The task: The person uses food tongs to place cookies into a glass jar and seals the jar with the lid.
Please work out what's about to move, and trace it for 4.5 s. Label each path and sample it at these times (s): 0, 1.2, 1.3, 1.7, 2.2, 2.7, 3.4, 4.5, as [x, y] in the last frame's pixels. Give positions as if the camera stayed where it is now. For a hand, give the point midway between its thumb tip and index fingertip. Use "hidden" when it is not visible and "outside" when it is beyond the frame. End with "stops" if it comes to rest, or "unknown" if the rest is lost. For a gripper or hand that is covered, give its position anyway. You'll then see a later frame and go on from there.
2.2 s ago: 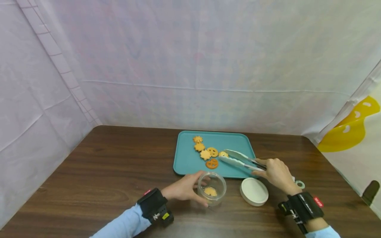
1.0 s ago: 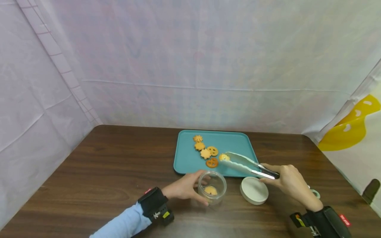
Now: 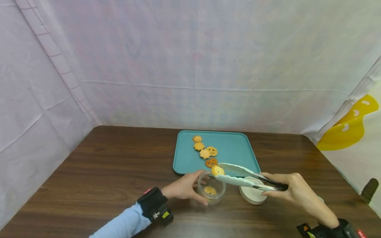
mint-tipped metal food tongs: [255, 180] [250, 187] [250, 187] [250, 188] [249, 178] [247, 171] [241, 170] [239, 169]
pale yellow swirl cookie: [218, 171] [211, 181] [211, 181] [212, 189] stops
right hand: [259, 184] [252, 189] [252, 189] [252, 190] [254, 181] [249, 174] [240, 172] [240, 171]

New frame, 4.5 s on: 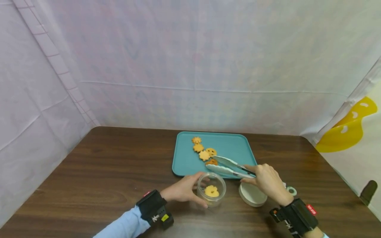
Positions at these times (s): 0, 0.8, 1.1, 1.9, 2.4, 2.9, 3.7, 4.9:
mint-tipped metal food tongs: [239, 171] [248, 170] [251, 172] [250, 185] [245, 187] [245, 189] [246, 192] [242, 168]
brown pretzel-shaped cookie: [211, 163] [220, 162] [220, 163] [214, 177] [208, 182] [209, 183] [209, 190] [209, 190]
right hand: [240, 173] [252, 176] [257, 179] [255, 188] [249, 190] [249, 191] [249, 194] [244, 171]

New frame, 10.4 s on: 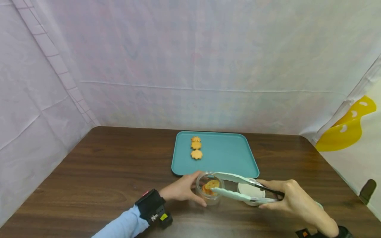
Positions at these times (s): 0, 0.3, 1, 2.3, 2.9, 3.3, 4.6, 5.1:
mint-tipped metal food tongs: [251, 190] [251, 191] [245, 173] [222, 162] [223, 161] [227, 162] [247, 176] [247, 184]
pale flower-shaped cookie: [196, 155] [196, 155] [196, 155] [199, 153] [199, 152] [202, 153] [213, 162] [211, 174]
right hand: [255, 193] [255, 194] [248, 176] [224, 164] [226, 164] [229, 165] [251, 180] [250, 188]

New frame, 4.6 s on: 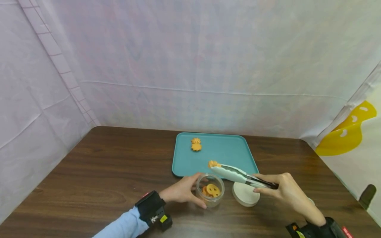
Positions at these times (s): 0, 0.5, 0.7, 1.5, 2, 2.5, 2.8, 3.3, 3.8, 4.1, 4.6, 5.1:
mint-tipped metal food tongs: [248, 178] [247, 187] [247, 189] [244, 190] [243, 190] [243, 191] [244, 189] [237, 169] [228, 158] [224, 154] [219, 151] [217, 152]
pale flower-shaped cookie: [214, 164] [212, 176] [211, 179] [209, 180] [208, 181] [207, 191] stops
right hand: [251, 183] [251, 191] [251, 192] [248, 191] [248, 191] [247, 193] [248, 191] [242, 172] [231, 160] [227, 157] [221, 154] [219, 154]

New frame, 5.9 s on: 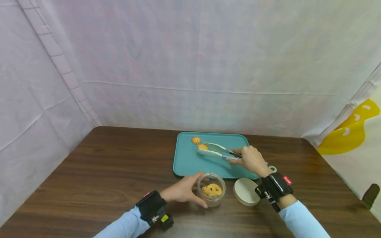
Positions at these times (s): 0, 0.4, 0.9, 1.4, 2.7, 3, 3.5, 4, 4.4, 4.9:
mint-tipped metal food tongs: [226, 153] [233, 159] [241, 165] [249, 171] [251, 189] [252, 190] [252, 190] [253, 191] [249, 187] [238, 169]
golden flower-shaped cookie: [202, 147] [209, 151] [213, 155] [217, 160] [216, 181] [216, 182] [215, 182] [212, 183] stops
right hand: [228, 157] [237, 163] [244, 169] [254, 176] [257, 192] [256, 192] [257, 193] [257, 193] [254, 189] [241, 172]

